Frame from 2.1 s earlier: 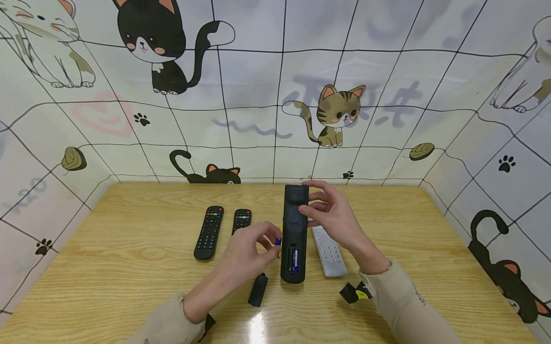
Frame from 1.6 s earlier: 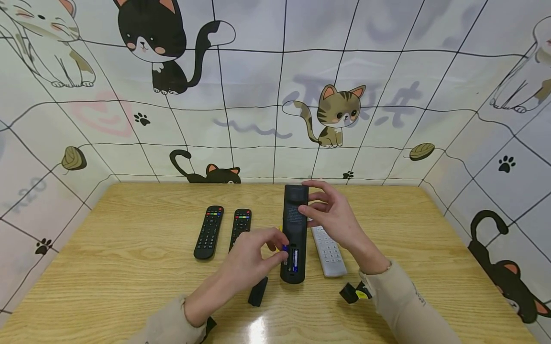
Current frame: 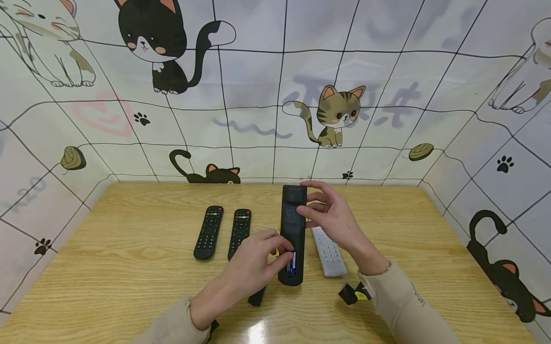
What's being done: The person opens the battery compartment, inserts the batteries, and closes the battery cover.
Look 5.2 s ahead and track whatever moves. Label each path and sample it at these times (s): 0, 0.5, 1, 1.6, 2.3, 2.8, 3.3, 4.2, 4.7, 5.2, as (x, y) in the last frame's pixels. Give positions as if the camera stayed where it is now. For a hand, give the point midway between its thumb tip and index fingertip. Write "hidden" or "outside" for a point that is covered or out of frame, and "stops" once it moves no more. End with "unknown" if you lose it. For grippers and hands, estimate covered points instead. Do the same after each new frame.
left hand: (297, 255) (297, 253) (289, 237) (292, 239) (294, 243) (294, 244) (293, 245) (293, 246) (293, 247) (287, 251)

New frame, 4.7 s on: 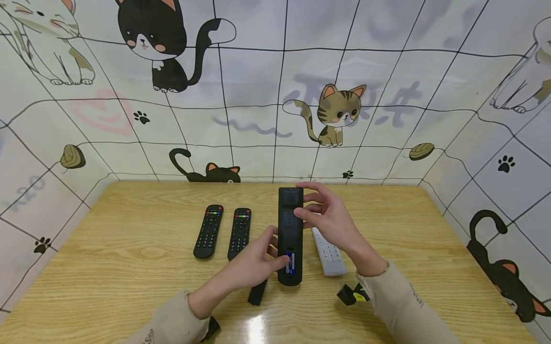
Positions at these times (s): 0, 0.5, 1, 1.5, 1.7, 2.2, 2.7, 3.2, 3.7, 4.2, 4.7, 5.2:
black battery cover: (257, 292) (257, 292) (257, 292) (258, 291) (258, 291) (261, 289) (265, 287) (268, 285) (269, 283) (278, 278) (287, 269) (291, 264)
left hand: (293, 246) (287, 251) (271, 278) (266, 284) (266, 284) (270, 282) (273, 281) (277, 280) (279, 279) (287, 274) (292, 265) (295, 260)

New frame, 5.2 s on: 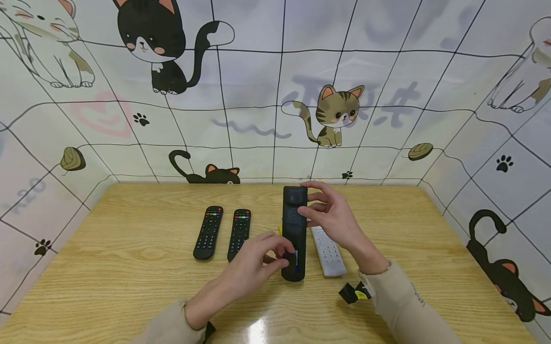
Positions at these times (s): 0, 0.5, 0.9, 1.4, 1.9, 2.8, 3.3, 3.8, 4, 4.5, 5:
left hand: (294, 260) (296, 258) (295, 256) (295, 253) (293, 252) (290, 240) (289, 240) (289, 240) (288, 240) (295, 244) (294, 244)

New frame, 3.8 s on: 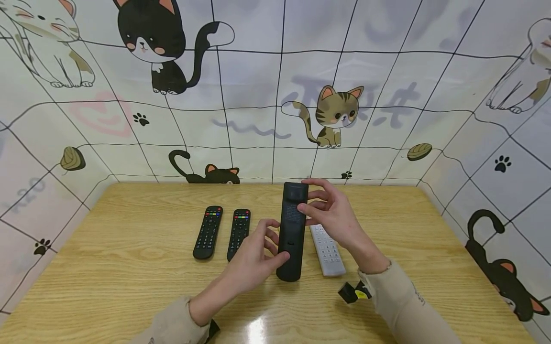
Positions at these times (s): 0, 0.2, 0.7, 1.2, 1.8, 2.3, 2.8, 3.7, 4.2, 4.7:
long black remote control: (292, 231) (293, 231) (292, 233) (291, 233) (293, 232) (290, 230) (291, 229) (298, 231) (315, 235) (335, 238)
left hand: (288, 240) (288, 240) (295, 244) (294, 244) (297, 242) (295, 240) (295, 240) (296, 246) (290, 261) (287, 268)
right hand: (303, 194) (304, 194) (304, 194) (303, 196) (303, 196) (300, 198) (301, 198) (303, 198) (315, 200) (330, 203)

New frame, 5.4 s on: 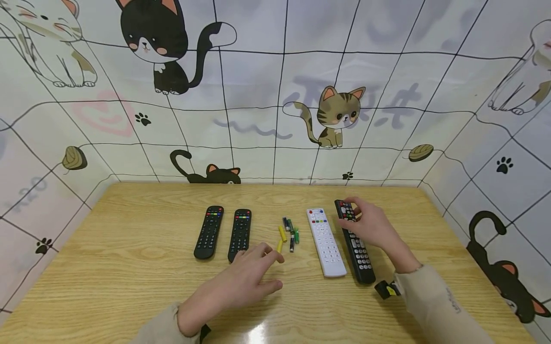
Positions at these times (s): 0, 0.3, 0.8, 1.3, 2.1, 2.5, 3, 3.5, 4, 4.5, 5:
long black remote control: (356, 243) (355, 243) (356, 242) (355, 244) (353, 221) stops
white remote control: (326, 243) (326, 243) (326, 243) (326, 243) (326, 243) (326, 243) (326, 243) (326, 247) (325, 246) (322, 244) (312, 244)
left hand: (286, 274) (287, 274) (285, 276) (285, 277) (285, 280) (286, 281) (286, 282) (286, 284) (288, 284) (292, 275) (300, 267)
right hand: (344, 210) (345, 212) (344, 216) (345, 216) (323, 219) (315, 216) (312, 216) (314, 217) (312, 215) (308, 212) (297, 211)

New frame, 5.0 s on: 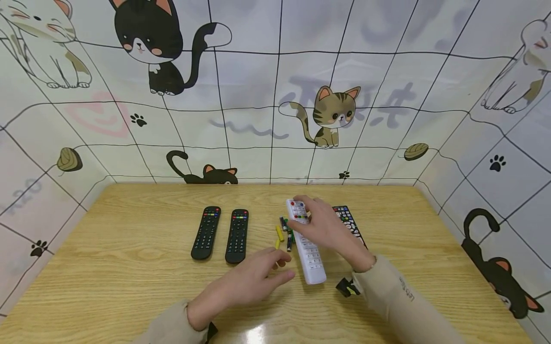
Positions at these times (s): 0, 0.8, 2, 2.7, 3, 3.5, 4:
white remote control: (307, 243) (294, 238) (289, 232) stops
left hand: (297, 267) (297, 256) (294, 247) (290, 245) (289, 248) (286, 247) (285, 246)
right hand: (294, 211) (289, 205) (290, 199) (289, 199) (288, 201) (291, 200) (294, 200)

